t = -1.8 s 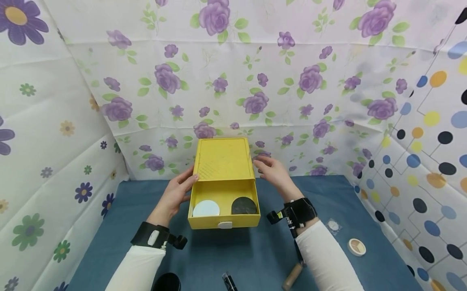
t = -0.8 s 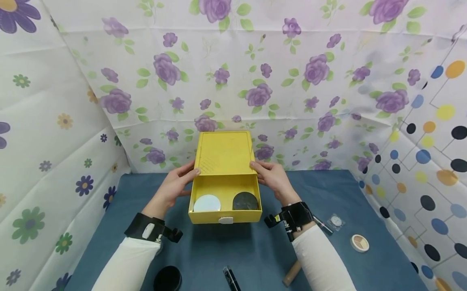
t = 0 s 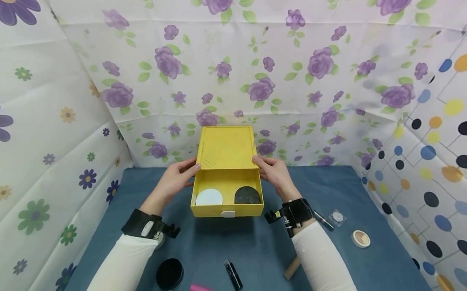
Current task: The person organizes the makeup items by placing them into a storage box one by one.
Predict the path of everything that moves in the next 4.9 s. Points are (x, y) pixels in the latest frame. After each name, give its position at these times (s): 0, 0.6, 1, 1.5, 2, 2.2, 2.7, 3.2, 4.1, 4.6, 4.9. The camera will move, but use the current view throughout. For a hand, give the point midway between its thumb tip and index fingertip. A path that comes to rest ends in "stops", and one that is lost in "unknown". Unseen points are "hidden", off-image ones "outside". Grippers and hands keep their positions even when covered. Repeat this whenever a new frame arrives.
glossy black round compact: (170, 273) (170, 273) (170, 273) (173, 274) (173, 273) (174, 270) (172, 247) (166, 217) (216, 183) (230, 185) (229, 183)
left hand: (198, 160) (182, 205) (181, 262) (188, 276) (186, 271) (187, 263) (185, 241) (176, 210) (223, 181) (237, 186) (235, 183)

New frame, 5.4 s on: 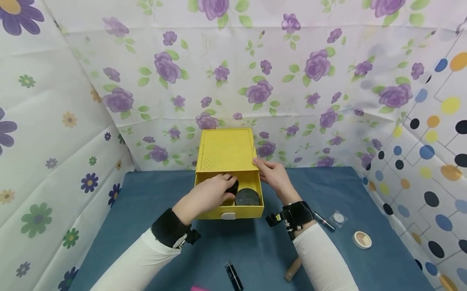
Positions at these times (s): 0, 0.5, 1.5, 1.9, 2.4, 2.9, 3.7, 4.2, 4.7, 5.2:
glossy black round compact: (231, 188) (232, 184) (231, 185) (231, 186) (230, 185) (230, 178) stops
left hand: (234, 187) (234, 183) (230, 188) (229, 188) (228, 183) (220, 180) (229, 217) (230, 215) stops

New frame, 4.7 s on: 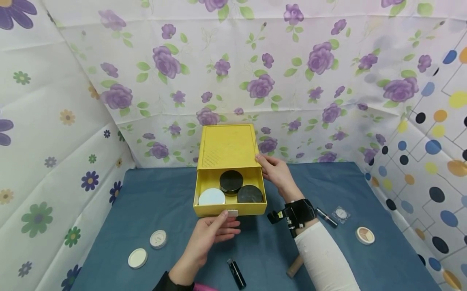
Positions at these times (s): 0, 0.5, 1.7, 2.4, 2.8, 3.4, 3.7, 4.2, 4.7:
yellow drawer with white handle: (231, 196) (231, 196) (230, 196) (230, 188) (230, 185) (230, 180) (230, 178) stops
left hand: (230, 211) (230, 211) (233, 209) (232, 200) (232, 197) (232, 189) (232, 183) (232, 178) (231, 177)

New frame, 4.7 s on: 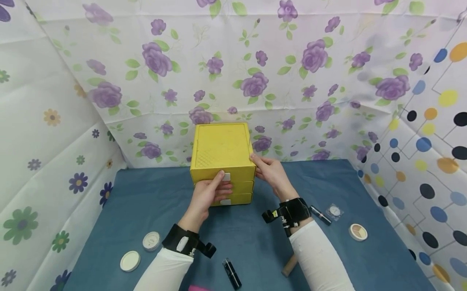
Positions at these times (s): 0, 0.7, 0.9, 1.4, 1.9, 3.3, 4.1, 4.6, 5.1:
yellow drawer with white handle: (238, 188) (238, 188) (238, 188) (238, 188) (228, 186) (224, 191) (225, 195) (226, 198) (226, 200)
left hand: (225, 177) (224, 177) (223, 178) (219, 193) (224, 191) (224, 193) (223, 201) (225, 206) (225, 213)

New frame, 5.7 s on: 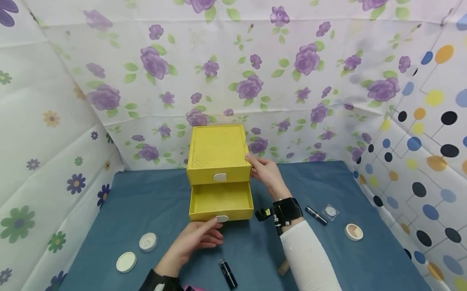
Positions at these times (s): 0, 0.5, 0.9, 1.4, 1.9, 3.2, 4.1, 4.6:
small round cream-white makeup jar: (126, 262) (126, 262) (126, 262) (128, 260) (127, 260) (137, 229) (165, 205) (206, 199)
left hand: (217, 221) (166, 232) (137, 246) (140, 257) (137, 256) (144, 223) (172, 200) (211, 198)

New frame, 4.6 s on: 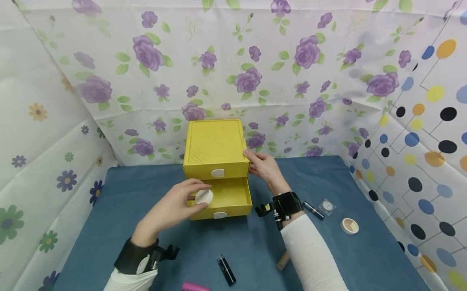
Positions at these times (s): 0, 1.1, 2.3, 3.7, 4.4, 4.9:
small round cream-white makeup jar: (204, 197) (228, 196) (241, 199) stops
left hand: (209, 195) (232, 196) (243, 199) (240, 200) (237, 195) (229, 195)

